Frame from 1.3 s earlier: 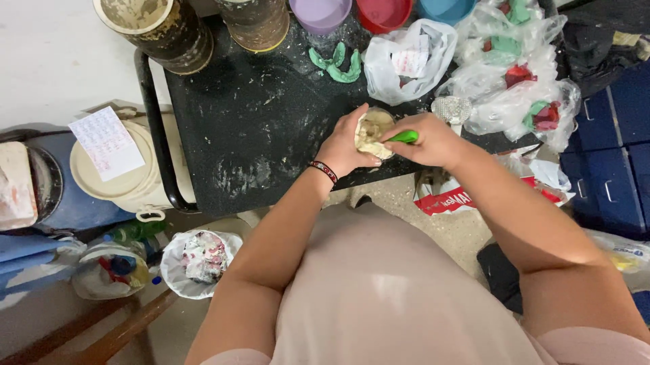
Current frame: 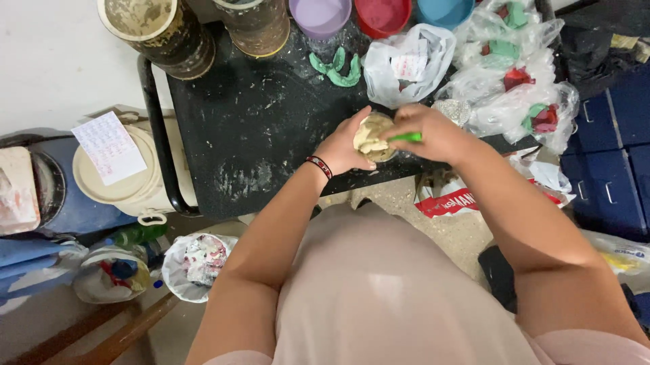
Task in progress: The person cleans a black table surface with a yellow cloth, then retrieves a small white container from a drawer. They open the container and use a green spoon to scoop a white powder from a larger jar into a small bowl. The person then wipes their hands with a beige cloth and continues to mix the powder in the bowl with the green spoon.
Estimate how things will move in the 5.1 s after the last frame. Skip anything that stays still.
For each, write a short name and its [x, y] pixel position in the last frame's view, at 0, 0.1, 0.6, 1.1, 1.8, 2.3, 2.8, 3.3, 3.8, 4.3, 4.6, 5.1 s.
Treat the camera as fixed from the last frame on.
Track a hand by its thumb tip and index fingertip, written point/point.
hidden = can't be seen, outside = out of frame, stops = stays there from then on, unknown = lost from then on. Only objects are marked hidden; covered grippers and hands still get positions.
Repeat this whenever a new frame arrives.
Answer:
green-handled spoon: [400, 138] [403, 150] [396, 151] [396, 151] [396, 151] [396, 151] [396, 151] [396, 151] [396, 151] [402, 141] [392, 142] [390, 122]
red plastic bowl: [383, 13] [383, 13] [382, 1] [417, 9] [432, 125] [427, 125] [430, 122] [395, 3] [382, 12] stops
left hand: [375, 166]/[369, 108] [373, 166]/[369, 106] [335, 182]/[325, 146] [339, 188]/[331, 158] [351, 163]/[341, 133] [350, 169]/[339, 137] [350, 166]/[340, 135] [338, 168]/[327, 138] [334, 167]/[324, 140] [379, 166]/[366, 109] stops
right hand: [394, 139]/[378, 133] [408, 141]/[382, 136] [388, 45]/[388, 20] [412, 58]/[428, 48] [437, 154]/[451, 146] [439, 153]/[451, 147] [442, 149]/[454, 142] [398, 38]/[404, 37] [402, 55]/[404, 26] [391, 143]/[386, 134] [383, 147]/[380, 138] [379, 135]/[371, 130]

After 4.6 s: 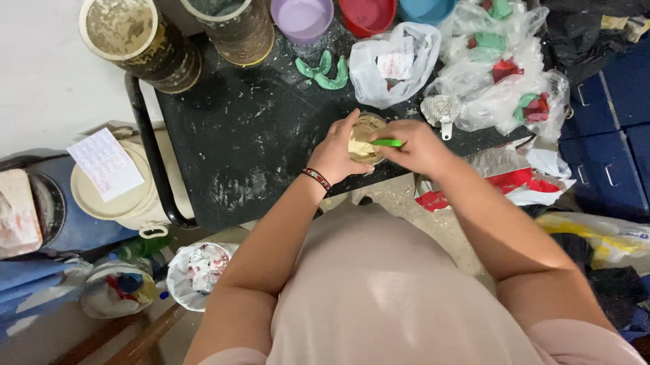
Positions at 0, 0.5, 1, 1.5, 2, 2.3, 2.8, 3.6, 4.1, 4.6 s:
small clear mixing cup of cream paste: [366, 139] [367, 140] [366, 138] [367, 139] [368, 140] [366, 135] [362, 139] [368, 136] [359, 122] [357, 120]
green-handled spoon: [385, 143] [381, 123] [381, 126] [382, 122] [386, 119] [376, 146] [395, 117] [357, 110] [383, 94] hidden
left hand: [373, 167]/[357, 110] [371, 164]/[355, 111] [372, 158]/[357, 113] [372, 165]/[355, 111] [371, 164]/[356, 112] [373, 160]/[357, 110] [365, 165]/[341, 113] [348, 133]/[358, 101] [334, 110]/[340, 95] [328, 106]/[341, 87]
right hand: [377, 148]/[373, 139] [372, 136]/[363, 132] [368, 136]/[362, 131] [368, 132]/[362, 129] [372, 131]/[364, 128] [365, 150]/[357, 147] [398, 104]/[391, 104] [390, 87]/[385, 96] [418, 101]/[408, 94] [376, 109]/[391, 111]

